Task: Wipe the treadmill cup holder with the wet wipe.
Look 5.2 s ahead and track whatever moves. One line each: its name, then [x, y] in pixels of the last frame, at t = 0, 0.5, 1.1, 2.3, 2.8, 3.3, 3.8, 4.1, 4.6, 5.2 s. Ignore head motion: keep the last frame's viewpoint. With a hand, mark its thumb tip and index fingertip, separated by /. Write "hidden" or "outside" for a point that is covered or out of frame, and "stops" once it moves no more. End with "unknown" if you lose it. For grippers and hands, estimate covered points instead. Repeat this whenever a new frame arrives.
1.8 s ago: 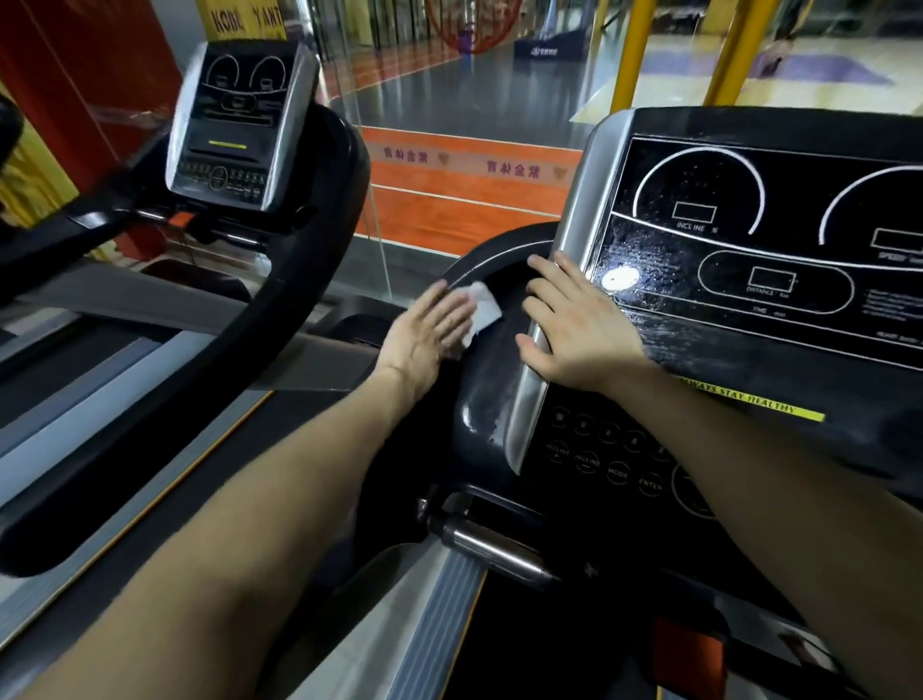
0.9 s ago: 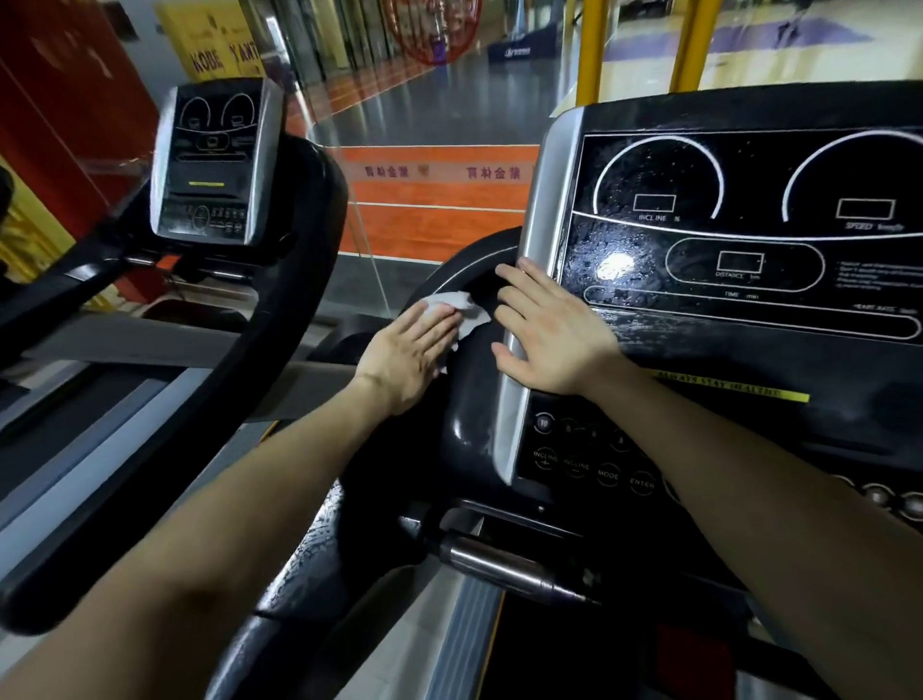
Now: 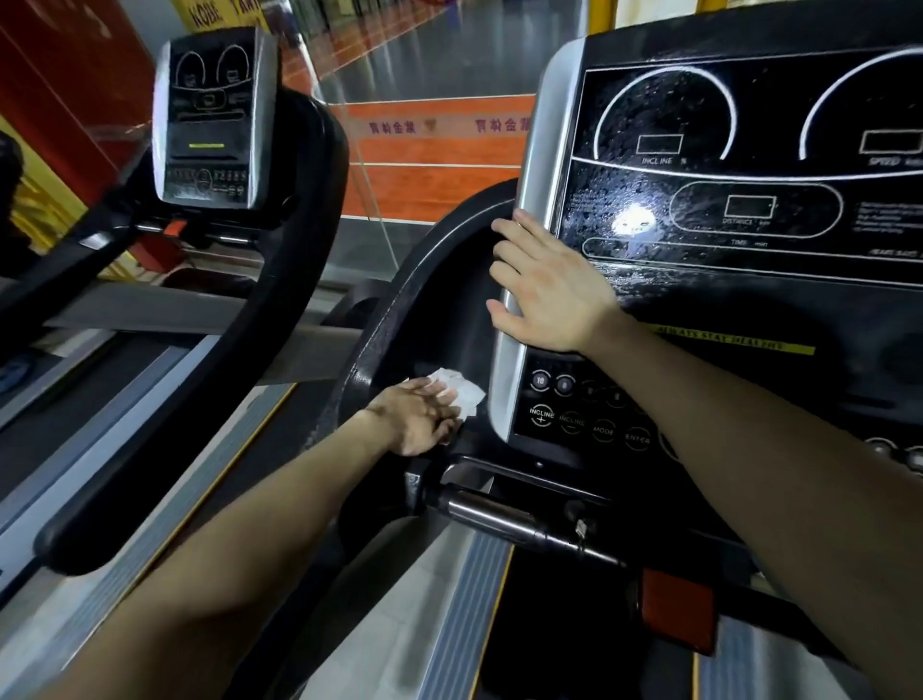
white wet wipe: [456, 393] [436, 433] [526, 346] outside outside outside outside outside outside outside
left hand: [451, 418]/[458, 396] [426, 434]/[428, 414] [525, 347]/[527, 305] outside outside outside outside outside outside outside
right hand: [492, 292]/[513, 269] [496, 295]/[513, 274] [543, 340]/[544, 305] outside outside outside outside outside outside outside

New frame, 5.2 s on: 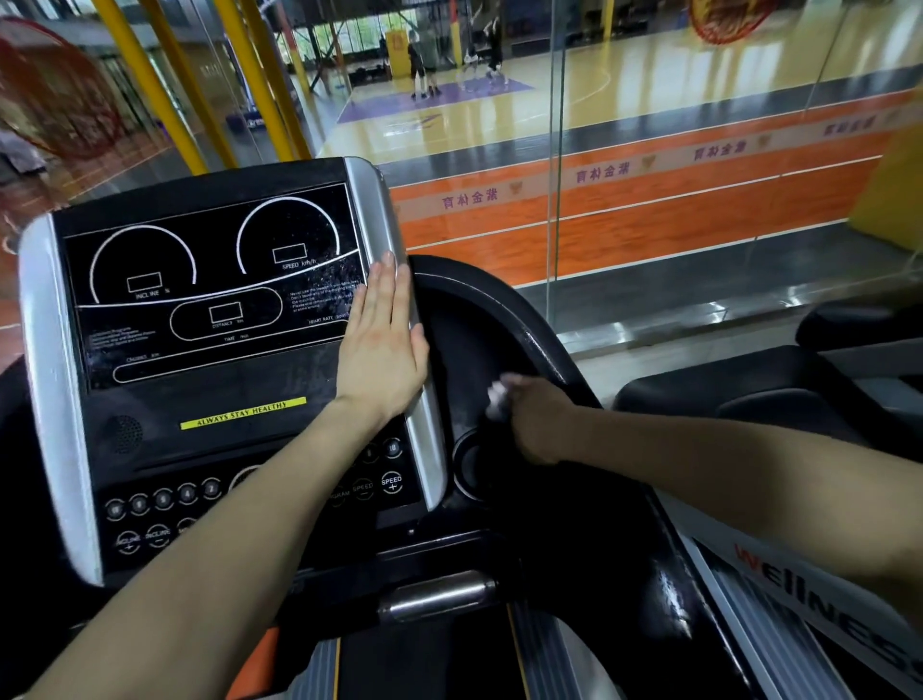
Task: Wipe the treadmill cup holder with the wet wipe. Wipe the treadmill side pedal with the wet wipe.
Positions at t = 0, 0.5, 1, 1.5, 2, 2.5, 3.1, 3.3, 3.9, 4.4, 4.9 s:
white wet wipe: [499, 398] [499, 375] [499, 350] [498, 324] [528, 329] [590, 467] outside outside outside outside outside
left hand: [411, 325]/[394, 267] [412, 326]/[394, 267] [410, 328]/[392, 268] [407, 330]/[392, 268] [410, 327]/[391, 266] [432, 415]/[430, 372] outside outside outside outside unknown

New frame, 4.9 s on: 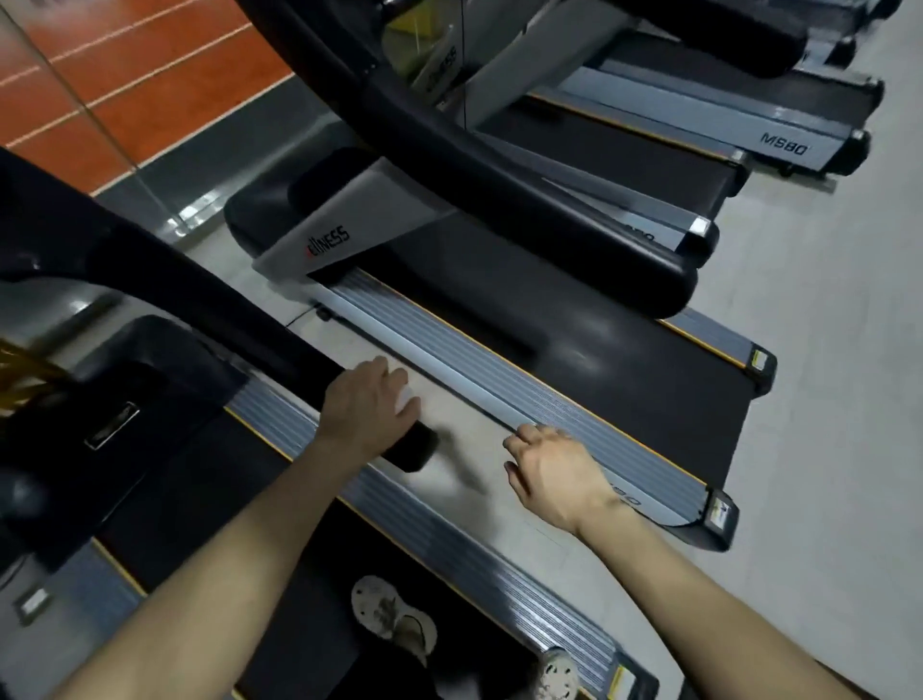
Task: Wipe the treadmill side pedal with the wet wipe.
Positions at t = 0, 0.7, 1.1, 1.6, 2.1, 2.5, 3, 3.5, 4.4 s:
white wet wipe: [322, 390] [394, 403] [370, 403] [474, 544] [489, 639] [511, 681] [524, 619] [572, 616] [538, 618]
left hand: [414, 395]/[393, 387] [406, 398]/[392, 410] [382, 393]/[379, 399] [479, 534]/[456, 541] [506, 639]/[484, 643] [518, 673]/outside [532, 632]/[531, 650] [588, 632]/[582, 646] [607, 650]/[609, 692]
right hand: [509, 462]/[515, 454] [501, 418]/[502, 411] [457, 401]/[457, 397] [523, 477]/[515, 473] [504, 602]/[479, 602] [513, 661]/[500, 677] [517, 616]/[515, 617] [565, 617]/[567, 620] [564, 620]/[541, 638]

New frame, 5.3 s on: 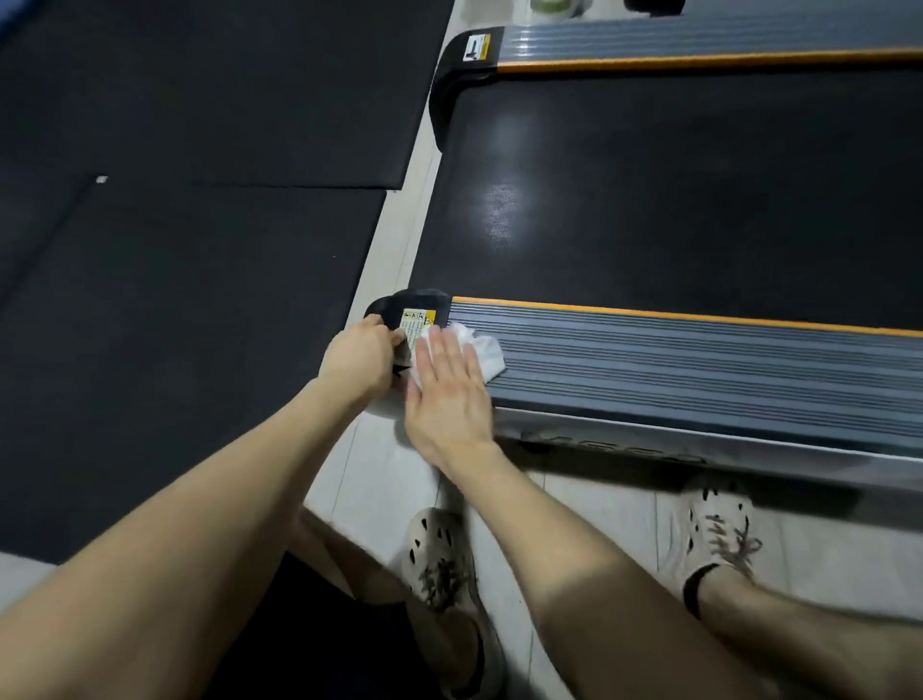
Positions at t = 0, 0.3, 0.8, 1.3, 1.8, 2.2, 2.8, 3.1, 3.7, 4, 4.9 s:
white wet wipe: [461, 354] [676, 391] [436, 321] [421, 305] [466, 345] [721, 406] [597, 478] [661, 378] [556, 431] [523, 403] [637, 361]
left hand: [397, 366]/[400, 335] [400, 380]/[399, 325] [389, 375]/[389, 339] [391, 380]/[365, 336] [392, 383]/[364, 351] [388, 386]/[375, 340] [436, 386]/[442, 363] [456, 386]/[451, 354] [427, 399]/[444, 368] [428, 397]/[440, 371] [477, 394]/[498, 312]
right hand: [412, 374]/[429, 336] [620, 395]/[642, 358] [401, 341]/[404, 313] [384, 325]/[387, 298] [418, 373]/[437, 331] [666, 402]/[693, 365] [628, 466]/[590, 431] [683, 408]/[667, 354] [581, 438]/[544, 399] [529, 443]/[492, 400] [617, 386]/[645, 341]

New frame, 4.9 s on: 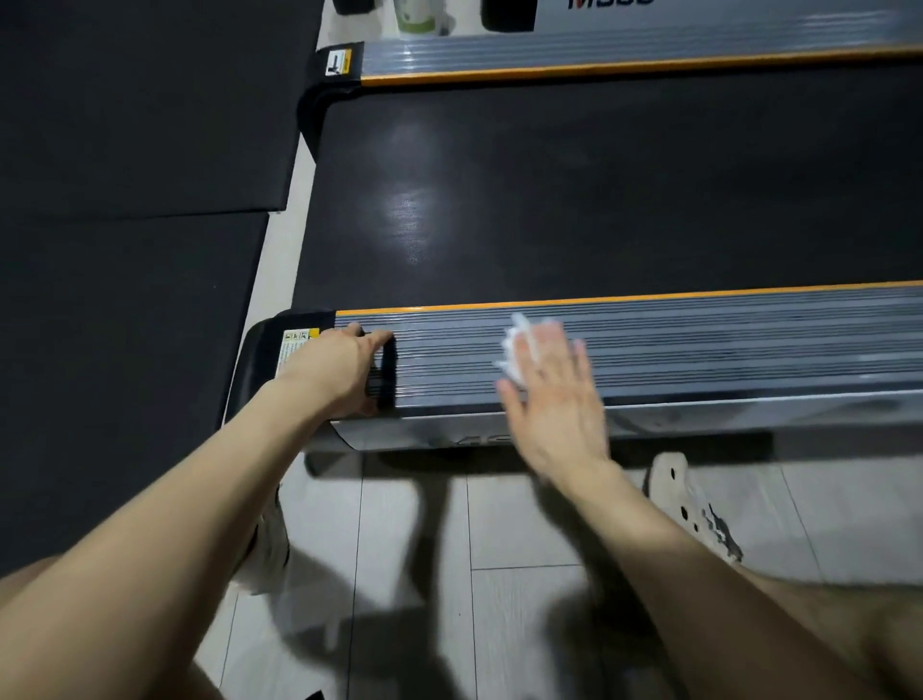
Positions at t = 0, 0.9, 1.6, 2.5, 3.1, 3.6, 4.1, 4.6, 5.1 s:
white wet wipe: [525, 349] [525, 323] [598, 370] [794, 299] [794, 291] [621, 304] outside [885, 345] [878, 350]
left hand: [376, 409]/[387, 321] [406, 398]/[425, 332] [559, 402]/[558, 322] [640, 389]/[589, 304] [646, 336]/[571, 291] [518, 359]/[518, 345] [617, 358]/[598, 339] [658, 386]/[648, 340] [668, 437]/[680, 352]
right hand: [509, 377]/[530, 329] [504, 349]/[509, 322] [563, 398]/[578, 352] [768, 310]/[755, 305] [771, 313]/[778, 278] [613, 337]/[592, 331] outside [876, 367]/[851, 341] [850, 375]/[840, 333]

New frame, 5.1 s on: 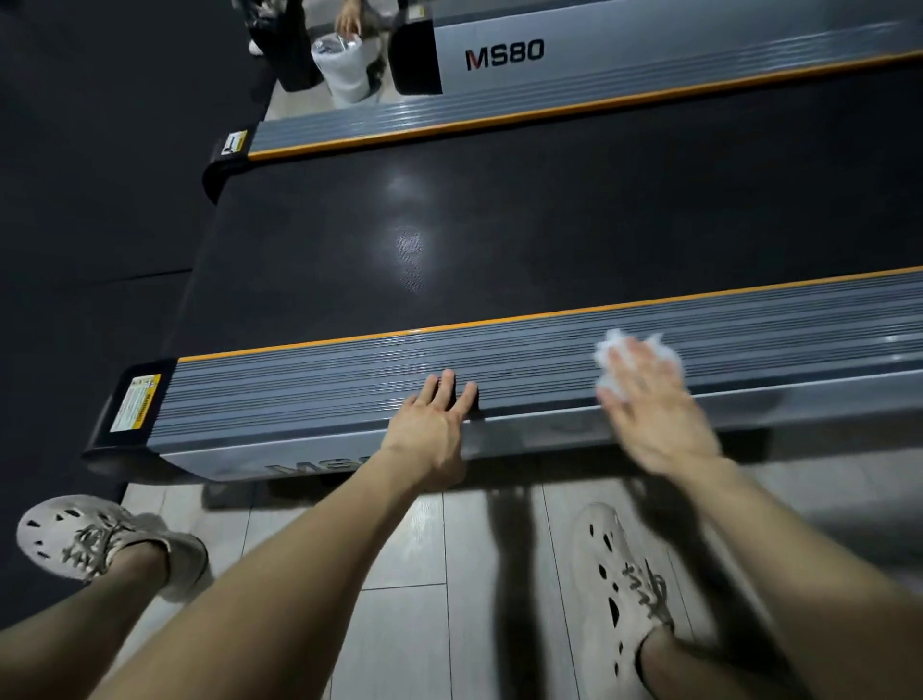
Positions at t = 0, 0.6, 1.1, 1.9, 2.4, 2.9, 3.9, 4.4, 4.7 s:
white wet wipe: [635, 361] [679, 356] [533, 402] [624, 357] [642, 333] [763, 282] [908, 337] outside [872, 329]
left hand: [456, 454]/[471, 375] [466, 460]/[469, 373] [489, 474]/[471, 371] [554, 425]/[543, 325] [620, 404]/[572, 309] [619, 405]/[566, 308] [618, 405]/[580, 311] [780, 382]/[730, 289] [777, 381]/[721, 297]
right hand: [607, 386]/[612, 348] [645, 375]/[660, 336] [519, 444]/[508, 397] [603, 409]/[603, 358] [640, 372]/[627, 333] [725, 305]/[732, 274] [854, 337]/[874, 325] [876, 334]/[892, 312] [847, 367]/[842, 327]

